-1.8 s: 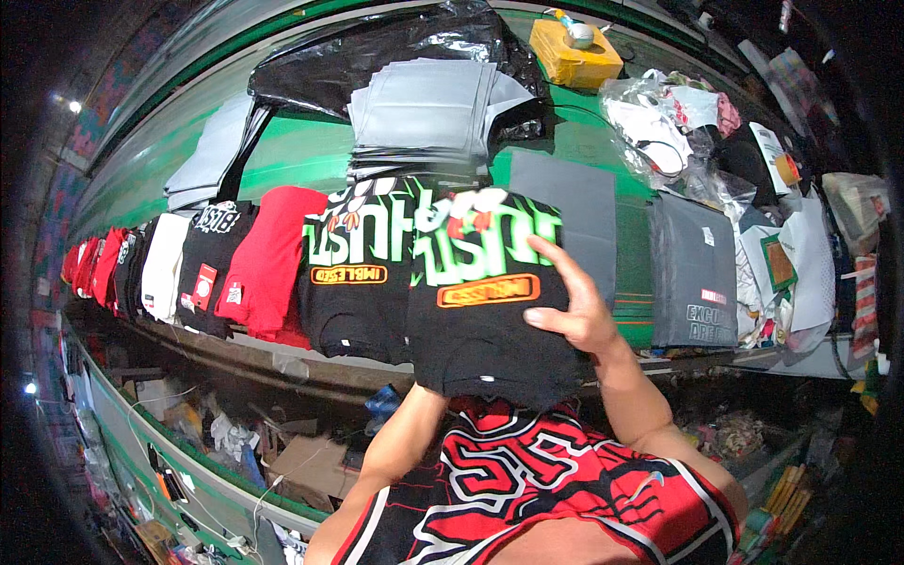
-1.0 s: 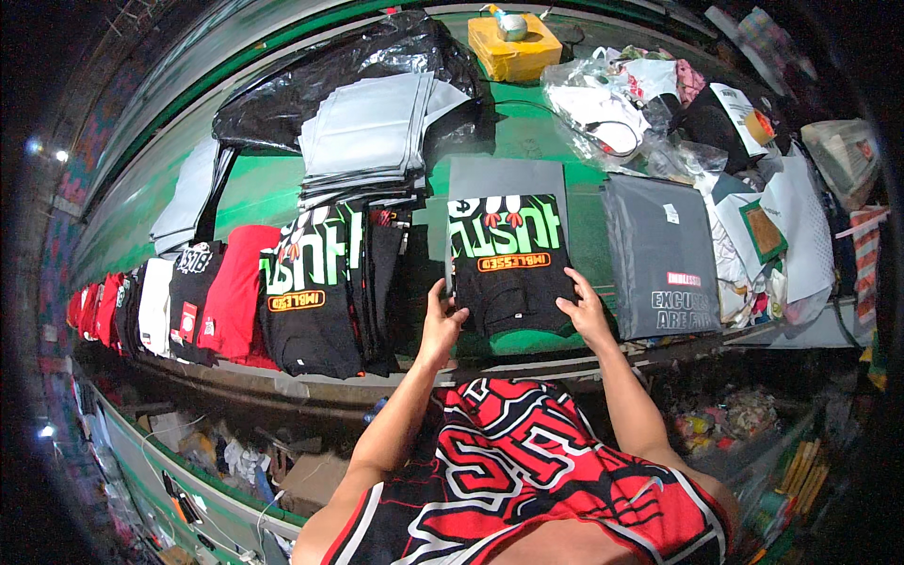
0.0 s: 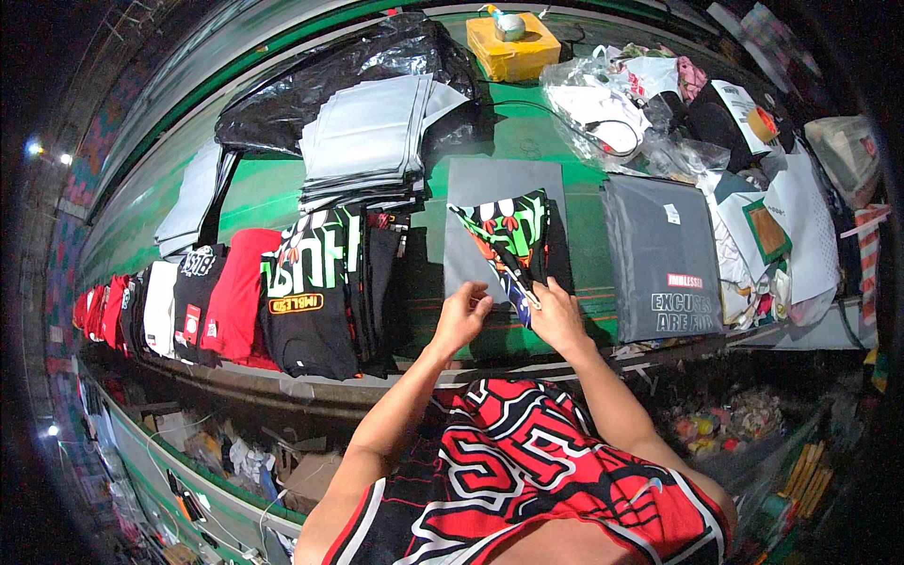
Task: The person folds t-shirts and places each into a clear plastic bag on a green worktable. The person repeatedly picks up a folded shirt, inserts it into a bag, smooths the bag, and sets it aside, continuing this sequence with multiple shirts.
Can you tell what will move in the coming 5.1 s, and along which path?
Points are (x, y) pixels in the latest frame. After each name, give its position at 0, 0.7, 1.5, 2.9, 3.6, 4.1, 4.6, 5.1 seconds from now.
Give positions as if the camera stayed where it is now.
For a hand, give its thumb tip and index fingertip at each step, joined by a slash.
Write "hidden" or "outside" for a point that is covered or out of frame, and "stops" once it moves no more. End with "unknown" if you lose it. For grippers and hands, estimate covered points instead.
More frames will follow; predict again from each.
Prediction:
black t-shirt with green print: (513, 251) (515, 250) (535, 257) (558, 286) (516, 239) (521, 241) (517, 240) (512, 221)
left hand: (489, 298)/(485, 290) (524, 304)/(507, 281) (474, 307)/(482, 299) (529, 306)/(545, 266) (472, 311)/(472, 285) (477, 315)/(471, 292) (452, 306)/(448, 292) (456, 251)/(447, 229)
right hand: (532, 304)/(535, 287) (534, 312)/(542, 296) (585, 307)/(568, 280) (598, 331)/(584, 305) (532, 319)/(545, 323) (521, 449)/(552, 456) (556, 285)/(559, 270) (588, 248)/(590, 236)

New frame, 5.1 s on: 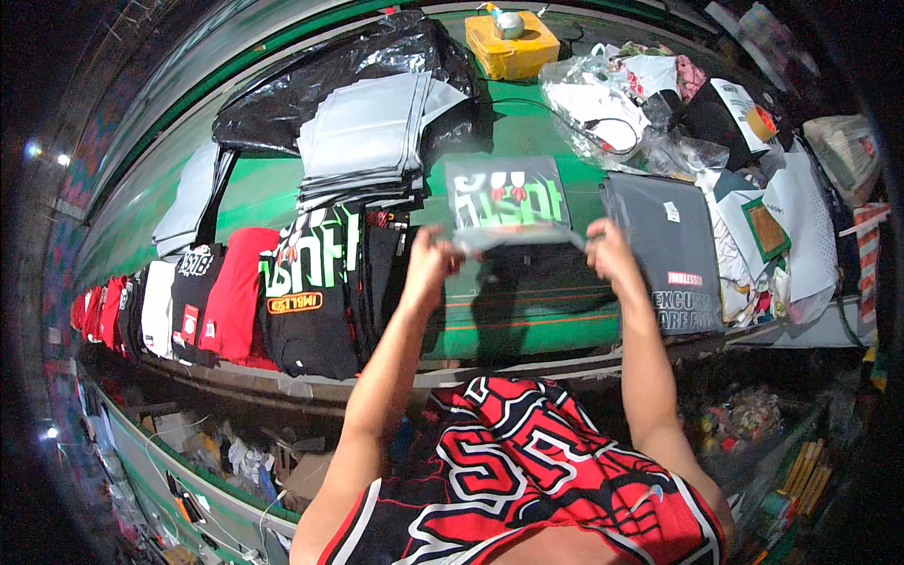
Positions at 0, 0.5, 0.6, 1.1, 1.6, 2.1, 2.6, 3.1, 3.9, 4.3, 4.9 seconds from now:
black t-shirt with green print: (511, 219) (514, 241) (515, 242) (514, 241) (513, 241) (514, 243) (473, 295) (506, 259) stops
frosted clear plastic bag: (511, 215) (514, 242) (515, 245) (514, 243) (514, 243) (514, 245) (473, 295) (506, 256) stops
left hand: (456, 249)/(446, 227) (452, 318)/(442, 299) (452, 330)/(442, 314) (454, 314)/(447, 296) (455, 319)/(444, 297) (470, 306)/(455, 300) (446, 277)/(429, 229) (463, 287)/(446, 273) (512, 313)/(503, 283) stops
right hand: (588, 246)/(590, 234) (587, 313)/(593, 304) (577, 332)/(582, 324) (465, 326)/(467, 319) (501, 328)/(501, 321) (536, 310)/(532, 299) (492, 248)/(477, 233) (548, 230)/(567, 219) (519, 310)/(523, 283) (518, 308)/(524, 278) (506, 251)/(518, 220)

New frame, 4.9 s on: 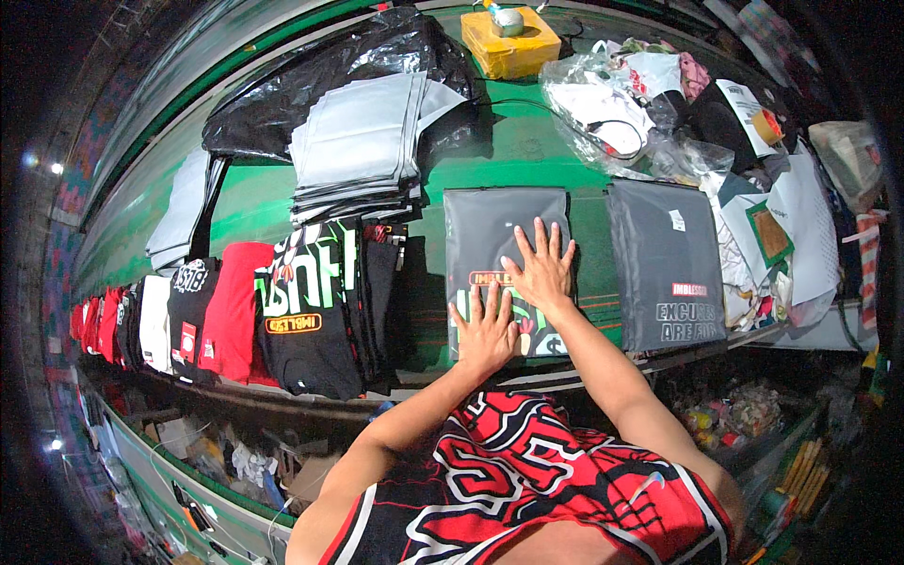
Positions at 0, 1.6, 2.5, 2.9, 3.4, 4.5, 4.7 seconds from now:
black t-shirt with green print: (507, 274) (508, 279) (509, 279) (508, 275) (508, 275) (671, 232) (671, 262)
frosted clear plastic bag: (507, 271) (508, 277) (509, 276) (508, 272) (508, 272) (670, 225) (670, 259)
left hand: (513, 324)/(505, 293) (494, 219)/(485, 195) (472, 198)/(475, 194) (445, 199)/(447, 194) (449, 239)/(429, 223) (643, 313)/(663, 259) (638, 307)/(640, 268)
right hand: (508, 261)/(520, 228) (511, 226)/(516, 199) (504, 230)/(514, 202) (503, 226)/(514, 197) (504, 225)/(515, 197) (689, 306)/(699, 280) (711, 315)/(717, 292)

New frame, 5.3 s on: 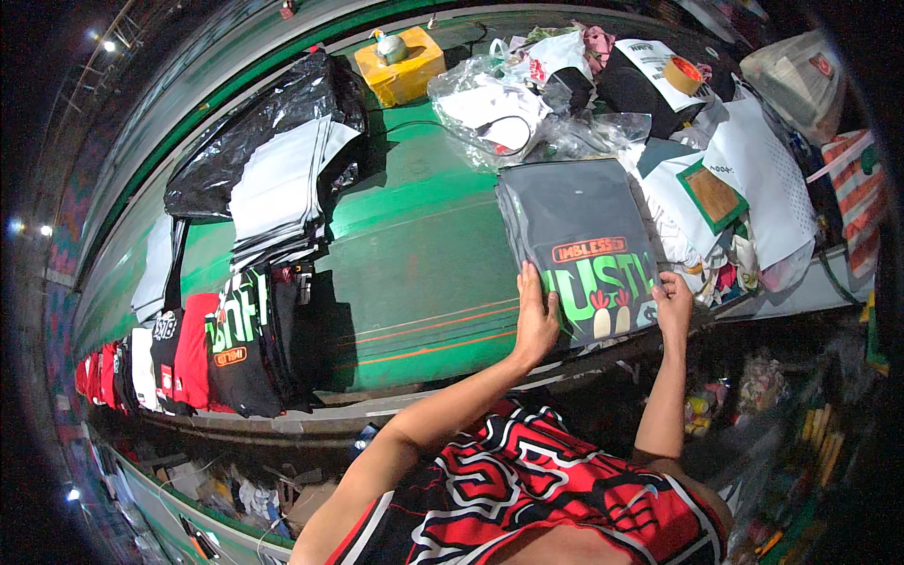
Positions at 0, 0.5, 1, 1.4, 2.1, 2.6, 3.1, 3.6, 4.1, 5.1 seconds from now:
black t-shirt with green print: (239, 347) (239, 347) (239, 347) (239, 347) (239, 347) (239, 347) (258, 344) (240, 353) (274, 332) (310, 334)
frosted clear plastic bag: hidden (271, 188) (266, 189) (276, 185) (366, 234) (413, 257) (392, 264) (399, 258) stops
left hand: (552, 295)/(528, 264) (356, 252)/(348, 238) (293, 218)/(298, 213) (308, 217)/(310, 214) (424, 306)/(431, 289) (369, 353)/(367, 334) (248, 282)/(252, 276) (232, 289)/(233, 284) (284, 230)/(284, 224) (268, 338)/(256, 335)
right hand: (654, 289)/(661, 276) (519, 312)/(519, 303) (386, 373)/(381, 359) (399, 343)/(399, 331) (433, 271)/(436, 254) (477, 298)/(477, 281) (392, 338)/(390, 322) (305, 365)/(310, 348) (299, 341)/(309, 315) (349, 372)/(344, 322)

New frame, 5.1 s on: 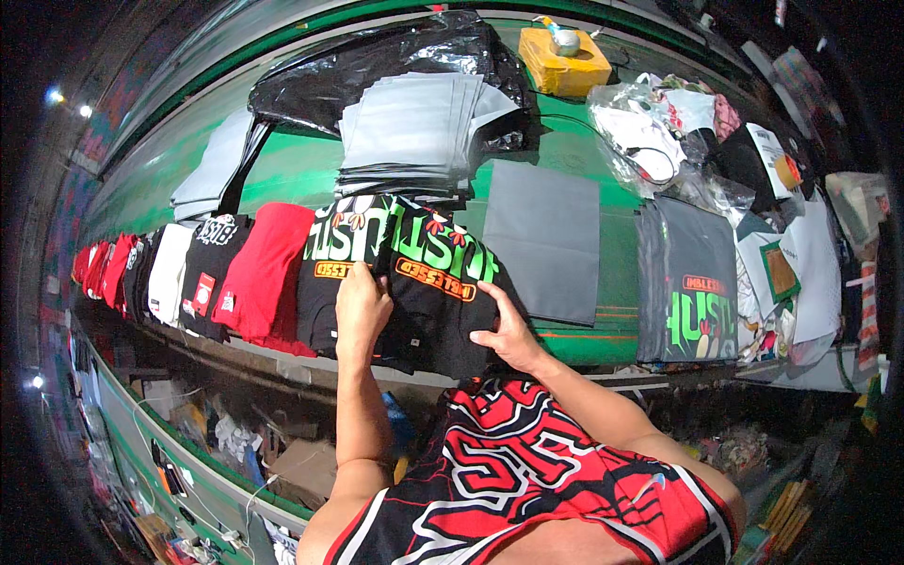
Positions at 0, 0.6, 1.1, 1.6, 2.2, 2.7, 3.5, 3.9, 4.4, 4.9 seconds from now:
black t-shirt with green print: (432, 287) (546, 264) (545, 264) (544, 242) (550, 250) (558, 250) (600, 318) (591, 307) (563, 247) (549, 253)
frosted clear plastic bag: (542, 240) (542, 240) (542, 240) (542, 240) (540, 240) (539, 238) (544, 226) (541, 236) (559, 246) (547, 260)
left hand: (382, 277)/(367, 271) (497, 278)/(480, 253) (513, 305)/(514, 289) (550, 291)/(546, 278) (499, 321)/(509, 309) (506, 314)/(514, 308) (511, 306)/(533, 280) (538, 309)/(565, 277) (559, 333)/(598, 304) (496, 329)/(483, 303)
right hand: (473, 338)/(481, 285) (593, 295)/(610, 262) (581, 306)/(577, 286) (543, 320)/(557, 282) (555, 303)/(561, 292) (575, 301)/(575, 287) (643, 360)/(639, 343) (620, 352)/(612, 336) (578, 326)/(585, 318) (610, 311)/(619, 298)

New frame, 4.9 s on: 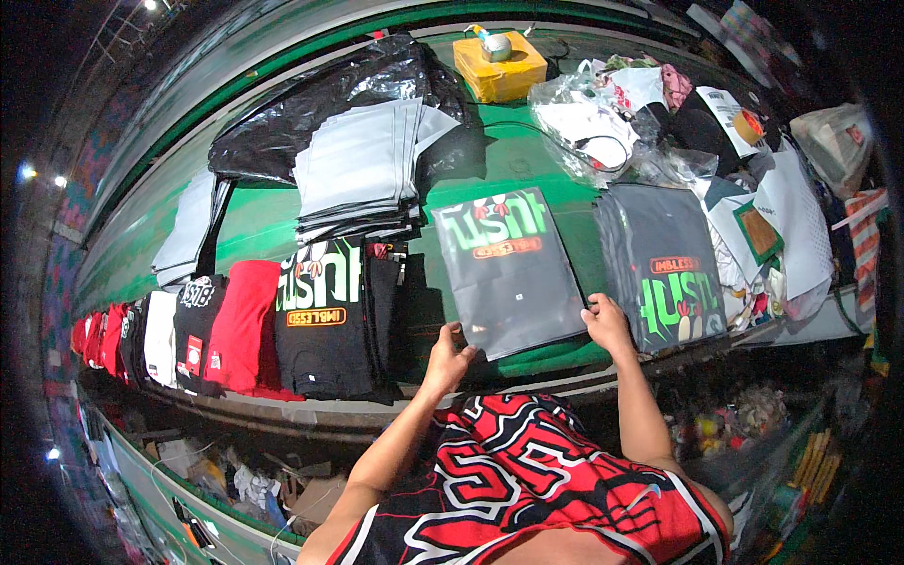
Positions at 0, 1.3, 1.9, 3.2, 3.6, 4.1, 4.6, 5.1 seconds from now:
left hand: (471, 348)/(455, 324) (481, 295)/(475, 276) (499, 234)/(486, 211) (503, 290)/(489, 262) (501, 288)/(489, 260) (481, 328)/(473, 301) (456, 355)/(444, 335) (455, 356)/(440, 331)
right hand: (583, 310)/(591, 294) (539, 299)/(536, 286) (506, 233)/(506, 209) (507, 256)/(512, 230) (521, 298)/(526, 270) (523, 300)/(530, 275) (470, 371)/(469, 363) (531, 361)/(531, 356)

